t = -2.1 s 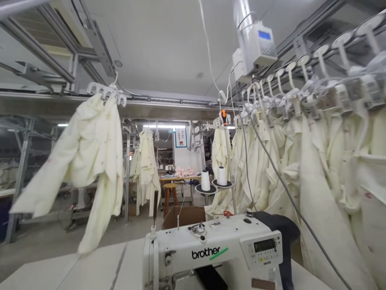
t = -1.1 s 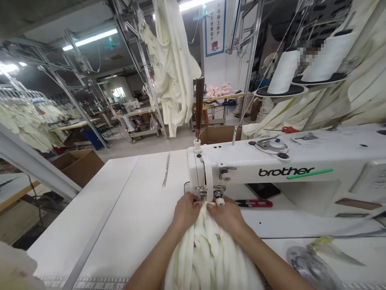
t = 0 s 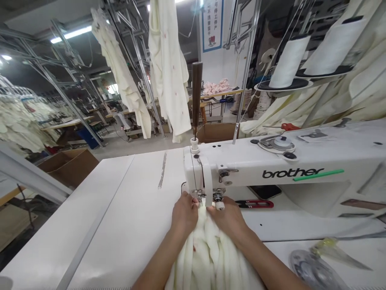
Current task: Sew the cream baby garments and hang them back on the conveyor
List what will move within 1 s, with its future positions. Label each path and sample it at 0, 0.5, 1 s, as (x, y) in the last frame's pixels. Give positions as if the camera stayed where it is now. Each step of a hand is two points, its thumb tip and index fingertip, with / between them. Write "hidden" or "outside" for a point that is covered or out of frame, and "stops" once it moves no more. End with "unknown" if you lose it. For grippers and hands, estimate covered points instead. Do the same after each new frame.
cream baby garment with pink print: (206, 254) (206, 258) (209, 231)

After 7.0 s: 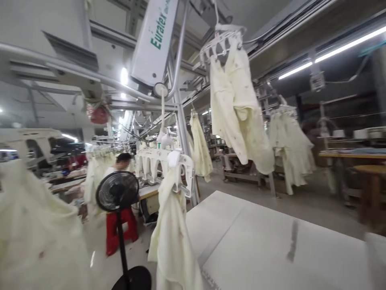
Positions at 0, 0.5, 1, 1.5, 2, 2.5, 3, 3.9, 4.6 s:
cream baby garment with pink print: (175, 238) (175, 238) outside outside outside outside outside outside outside

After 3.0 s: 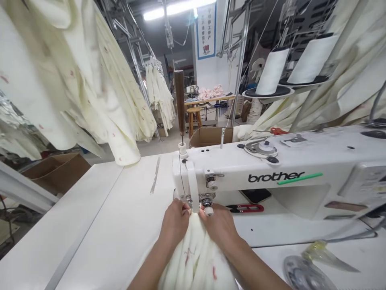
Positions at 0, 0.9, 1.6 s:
cream baby garment with pink print: (198, 258) (193, 267) (192, 260)
left hand: (186, 209)/(188, 211) (184, 205)/(188, 201) (185, 205)/(186, 202)
right hand: (205, 208)/(203, 211) (202, 204)/(201, 210) (209, 201)/(205, 204)

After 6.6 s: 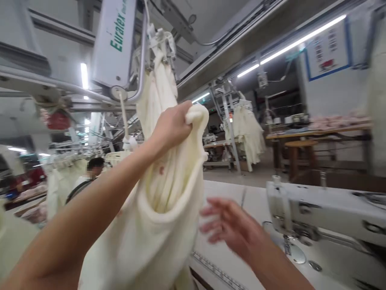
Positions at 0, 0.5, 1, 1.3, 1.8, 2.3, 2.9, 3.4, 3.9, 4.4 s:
cream baby garment with pink print: (163, 209) (243, 266) outside outside outside outside outside outside outside outside
left hand: (190, 124)/(191, 121) (205, 223)/(203, 206) (285, 267)/(295, 281) (287, 283)/(292, 288) outside (283, 272)/(276, 256) (290, 257)/(283, 257) (281, 251)/(283, 255) (282, 249)/(286, 256) (280, 248)/(284, 252)
right hand: (217, 229)/(210, 216) (278, 250)/(274, 266) (322, 286)/(309, 287) (303, 289)/outside outside (299, 284)/outside (297, 257)/(301, 269) (300, 261)/(300, 265) (307, 262)/(308, 265) (306, 261)/(308, 265)

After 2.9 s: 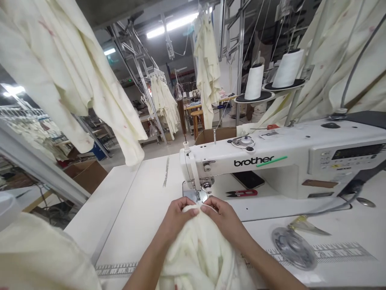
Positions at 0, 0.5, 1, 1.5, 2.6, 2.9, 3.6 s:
cream baby garment with pink print: (198, 251) (201, 250) (204, 250) (204, 248) (203, 248) (204, 244) (203, 235)
left hand: (199, 209)/(196, 210) (194, 200)/(195, 202) (194, 198)/(197, 201) (193, 197)/(196, 198) (193, 193)/(193, 190) (193, 193)/(194, 190) (194, 196)/(196, 195)
right hand: (203, 205)/(206, 212) (204, 199)/(204, 202) (207, 196)/(207, 198) (207, 196)/(208, 198) (207, 193)/(207, 195) (211, 188)/(209, 193) (209, 199)/(209, 198)

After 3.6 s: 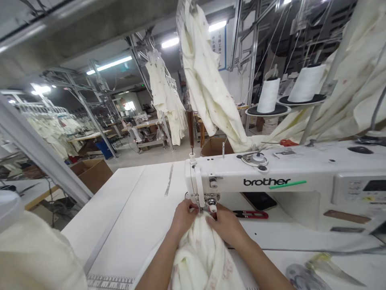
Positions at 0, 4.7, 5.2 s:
left hand: (195, 210)/(197, 208) (61, 237)/(54, 202) (87, 283)/(87, 256)
right hand: (211, 216)/(211, 214) outside/(163, 266) (191, 288)/outside

